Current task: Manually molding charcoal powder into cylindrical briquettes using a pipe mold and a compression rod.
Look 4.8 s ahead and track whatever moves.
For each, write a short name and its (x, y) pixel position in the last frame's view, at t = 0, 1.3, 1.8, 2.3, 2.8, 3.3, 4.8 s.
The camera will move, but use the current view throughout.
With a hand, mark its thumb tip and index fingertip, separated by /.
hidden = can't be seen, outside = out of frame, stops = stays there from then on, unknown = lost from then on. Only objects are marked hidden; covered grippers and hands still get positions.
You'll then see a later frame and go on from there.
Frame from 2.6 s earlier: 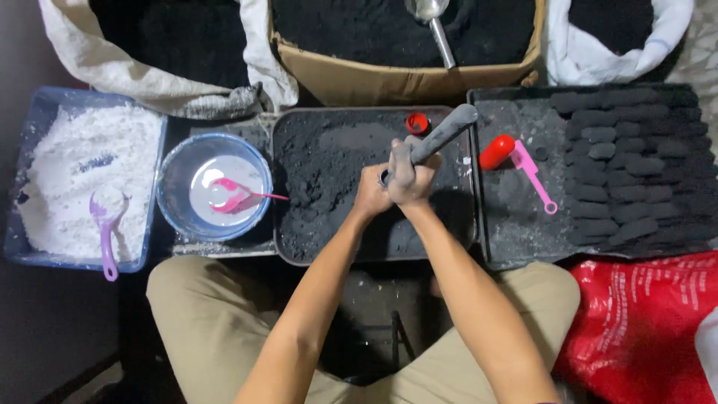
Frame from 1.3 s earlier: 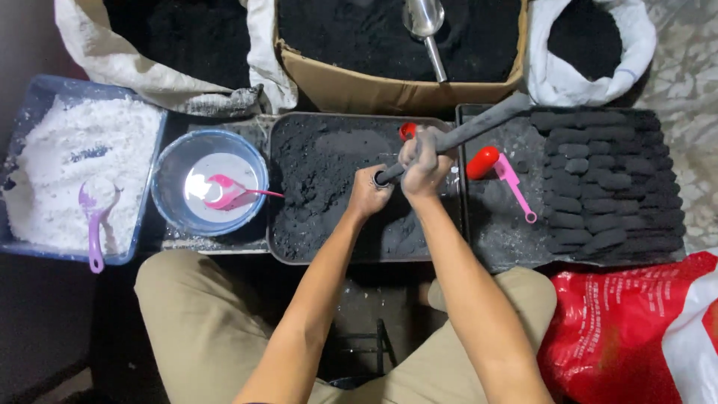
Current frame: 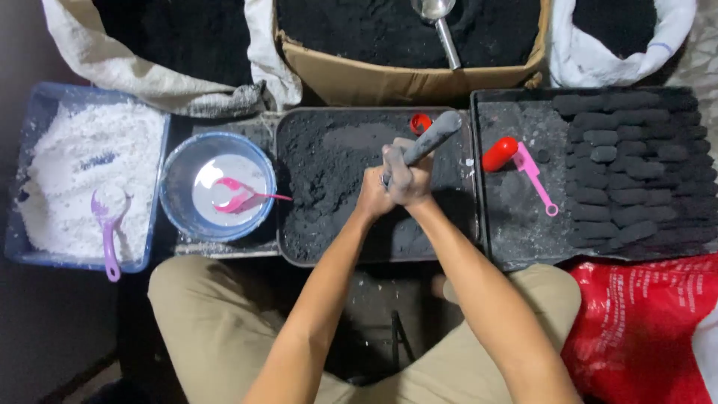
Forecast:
gray compression rod: (422, 146) (406, 145) (410, 120) (434, 135) (411, 146) (441, 133) (418, 149)
right hand: (384, 145)/(392, 178) (381, 146)/(395, 173) (377, 130)/(390, 162) (392, 139)/(403, 168) (379, 150)/(389, 175) (397, 133)/(404, 165) (390, 143)/(394, 174)

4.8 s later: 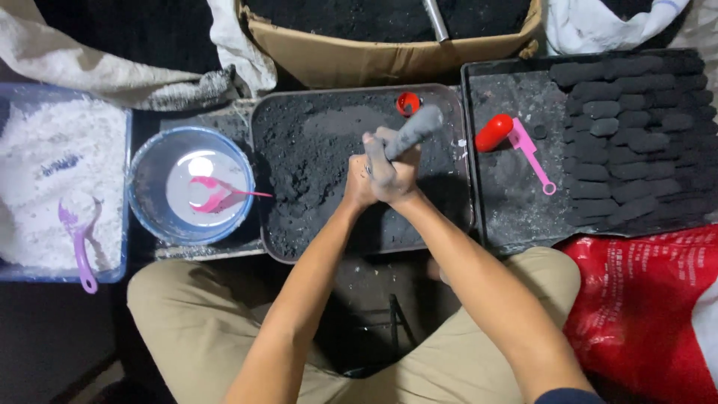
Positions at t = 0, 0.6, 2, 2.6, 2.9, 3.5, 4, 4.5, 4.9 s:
gray compression rod: (403, 139) (378, 158) (431, 131) (384, 139) (395, 107) (415, 140) (437, 127) (422, 142) (420, 139)
left hand: (388, 174)/(368, 185) (394, 171)/(378, 177) (390, 170)/(379, 178) (392, 170)/(376, 178) (391, 163)/(375, 170) (396, 170)/(379, 176) stops
right hand: (371, 134)/(378, 169) (350, 148)/(370, 177) (375, 127)/(388, 163) (353, 138)/(369, 169) (357, 120)/(370, 153) (370, 133)/(384, 166) (386, 124)/(402, 157) (371, 138)/(384, 171) (375, 132)/(390, 168)

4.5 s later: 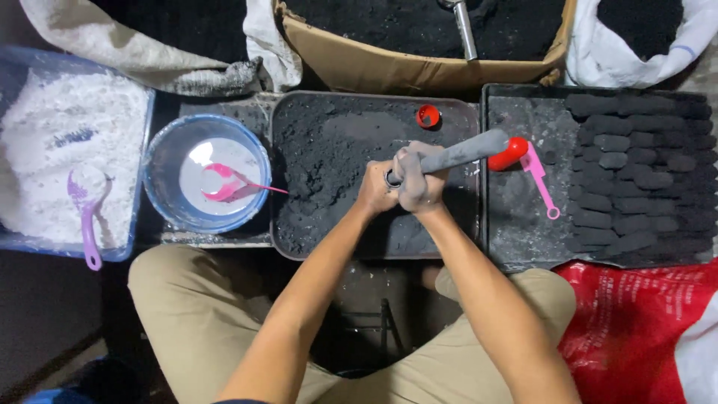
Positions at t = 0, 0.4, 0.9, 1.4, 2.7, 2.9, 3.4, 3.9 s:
gray compression rod: (448, 158) (447, 155) (421, 162) (455, 147) (434, 138) (440, 135) (476, 137) (445, 157)
left hand: (410, 181)/(391, 185) (413, 183)/(394, 186) (399, 162)/(393, 188) (406, 181)/(394, 187) (403, 175)/(388, 183) (404, 179)/(389, 183) (412, 182)/(407, 182) (405, 186)/(392, 189)
right hand: (397, 148)/(407, 182) (403, 143)/(414, 179) (388, 148)/(394, 181) (411, 135)/(420, 173) (392, 137)/(397, 169) (399, 130)/(400, 165) (431, 126)/(434, 164) (412, 146)/(421, 180)

